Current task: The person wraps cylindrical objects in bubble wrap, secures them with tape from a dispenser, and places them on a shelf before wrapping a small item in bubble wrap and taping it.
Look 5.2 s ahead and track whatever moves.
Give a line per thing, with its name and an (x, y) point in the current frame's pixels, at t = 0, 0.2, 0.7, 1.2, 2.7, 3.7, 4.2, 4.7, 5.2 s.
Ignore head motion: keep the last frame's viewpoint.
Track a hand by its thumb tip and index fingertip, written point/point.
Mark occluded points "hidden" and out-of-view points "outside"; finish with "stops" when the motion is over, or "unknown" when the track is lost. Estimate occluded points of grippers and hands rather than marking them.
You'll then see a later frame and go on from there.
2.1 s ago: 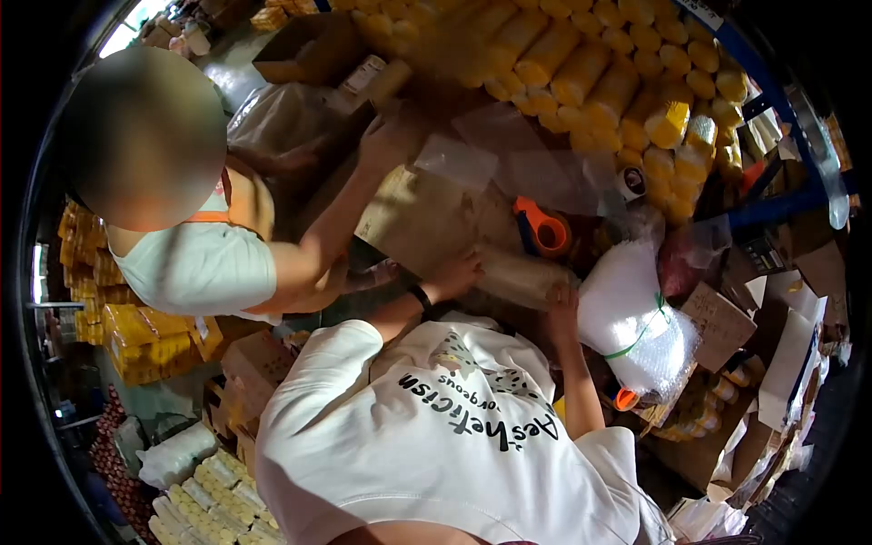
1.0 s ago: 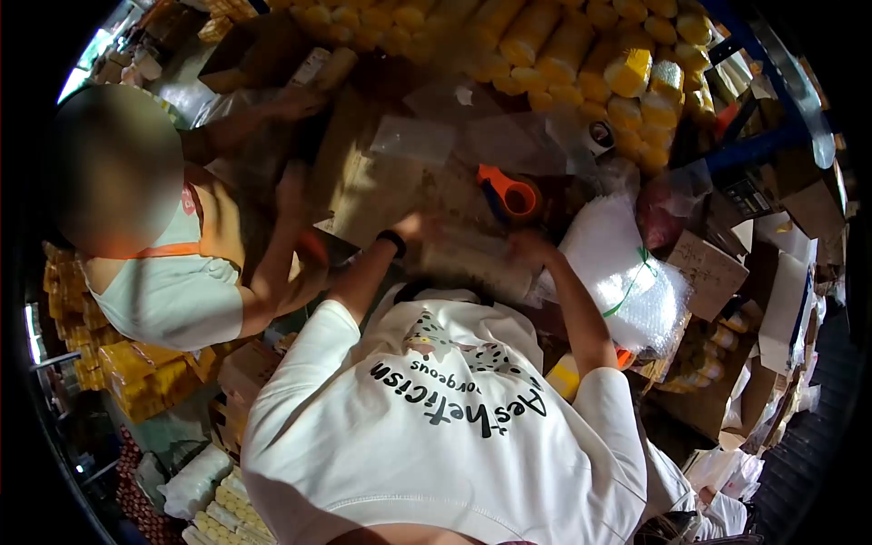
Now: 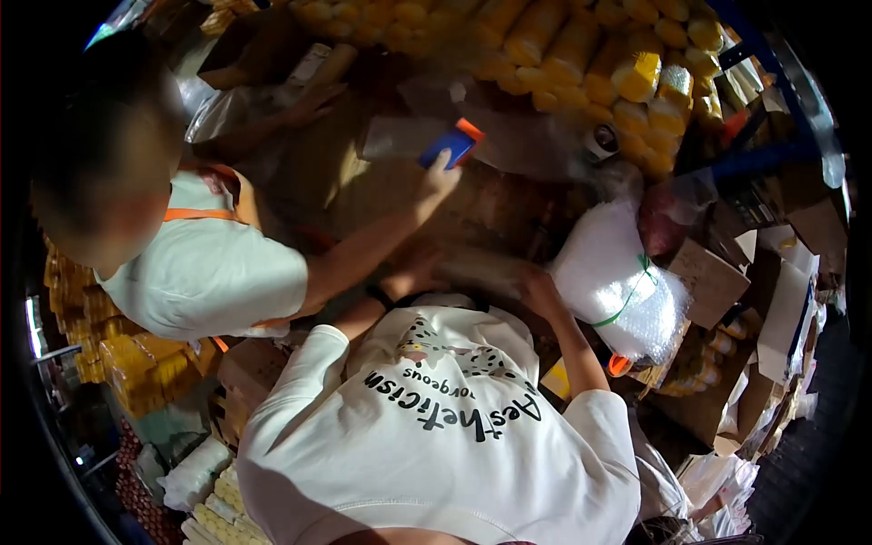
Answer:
pale yellow cylinder in bubble wrap: (480, 270) (478, 266) (478, 270) (487, 260) (499, 263) (475, 254) (514, 275) (483, 279) (498, 258)
orange and blue tape dispenser: (619, 365) (619, 365) (619, 365) (619, 365) (665, 346) (625, 281) stops
left hand: (438, 269)/(445, 257) (434, 265)/(444, 255) (440, 244)/(439, 239) (461, 248)/(470, 239) (457, 264)/(470, 232) (441, 201)/(432, 185) (487, 277)/(508, 267) (472, 282)/(491, 247) (488, 285)/(493, 248)
right hand: (520, 288)/(515, 272) (519, 280)/(516, 266) (520, 268)/(519, 265) (514, 268)/(517, 264) (641, 360)/(654, 358) (506, 254)/(520, 228) (505, 245)/(511, 245) (511, 249)/(501, 257) (542, 261)/(549, 239)

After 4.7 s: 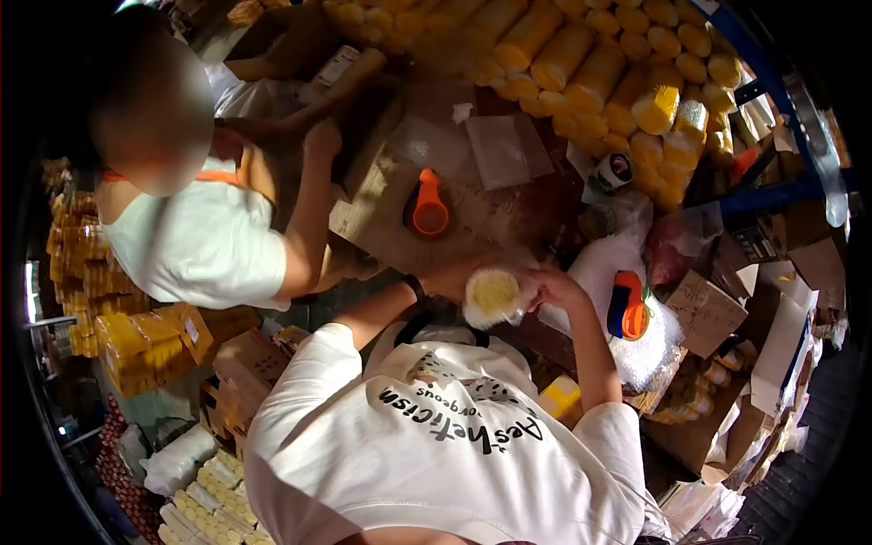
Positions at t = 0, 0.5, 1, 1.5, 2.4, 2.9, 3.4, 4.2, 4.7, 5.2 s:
pale yellow cylinder in bubble wrap: (493, 296) (511, 277) (515, 279) (517, 281) (505, 291) (505, 291) (506, 295) (513, 299) stops
left hand: (482, 298)/(504, 265) (499, 302)/(508, 266) (492, 296)/(501, 294) (495, 292)/(514, 291) (511, 304)/(510, 265) (508, 297)/(513, 264) (494, 289)/(495, 281) (514, 299)/(511, 291) (514, 288)/(524, 272) (505, 311)/(515, 270)
right hand: (523, 268)/(512, 276) (552, 283)/(560, 262) (557, 297)/(557, 282) (551, 308)/(551, 299) (540, 318)/(542, 306) (535, 313)/(540, 305) (542, 310)/(544, 309) (552, 294)/(548, 292) (539, 311)/(545, 294) (521, 301)/(521, 289)

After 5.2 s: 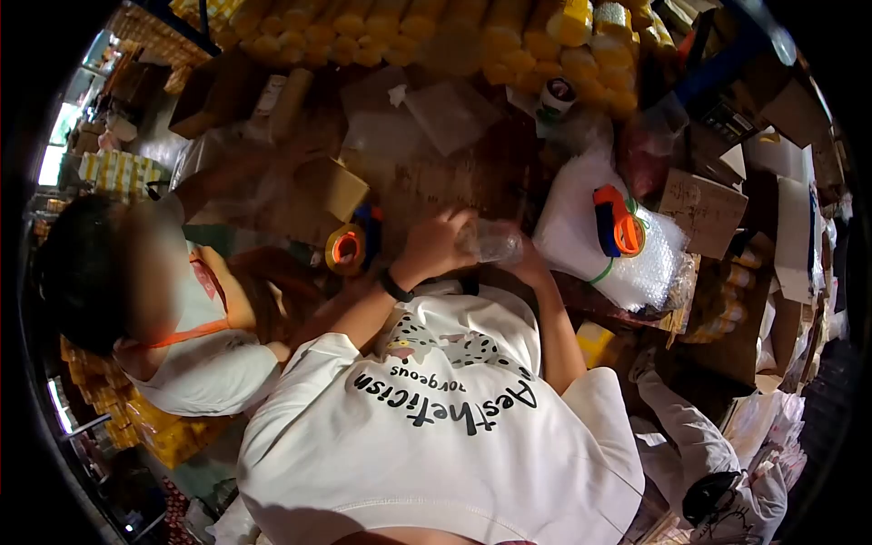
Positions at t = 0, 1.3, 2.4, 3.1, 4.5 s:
pale yellow cylinder in bubble wrap: (486, 243) (466, 231) (459, 236) (449, 232) hidden
orange and blue tape dispenser: (617, 222) (617, 222) (617, 222) (617, 222) (573, 239)
left hand: (476, 256)/(473, 212) (426, 224)/(428, 212) (424, 224)/(434, 214) (471, 251)/(486, 236) (504, 265)/(507, 248)
right hand: (495, 246)/(491, 234) (508, 223)/(516, 217) (500, 229)/(491, 219) (502, 257)/(497, 246) (573, 263)/(577, 253)

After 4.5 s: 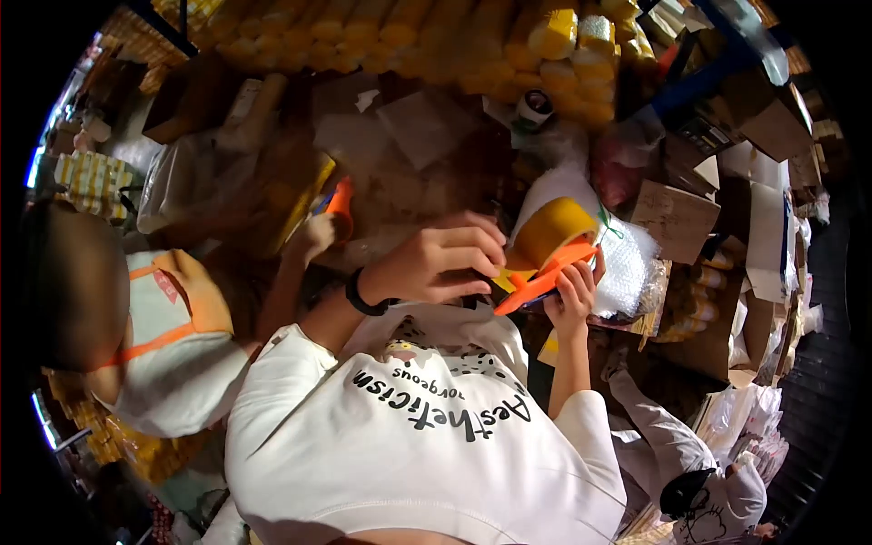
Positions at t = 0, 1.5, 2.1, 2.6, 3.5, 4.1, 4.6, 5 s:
pale yellow cylinder in bubble wrap: hidden (451, 241) (399, 237) (399, 237) (399, 237) hidden hidden hidden
orange and blue tape dispenser: (550, 259) (465, 288) (507, 291) (488, 233) (493, 242) (480, 248) (469, 276) (446, 334)
left hand: (487, 291)/(490, 275) (472, 226)/(463, 226) (485, 188)/(471, 154) (487, 219)/(482, 216) (482, 218)/(487, 222) (469, 205)/(492, 221) (441, 282)/(485, 241) (403, 374)/(463, 324)
right hand: (550, 282)/(555, 273) (460, 306)/(463, 300) (532, 314)/(510, 281) (515, 248)/(517, 239) (514, 266)/(515, 249) (497, 275)/(508, 239) (499, 285)/(519, 244) (498, 314)/(499, 321)

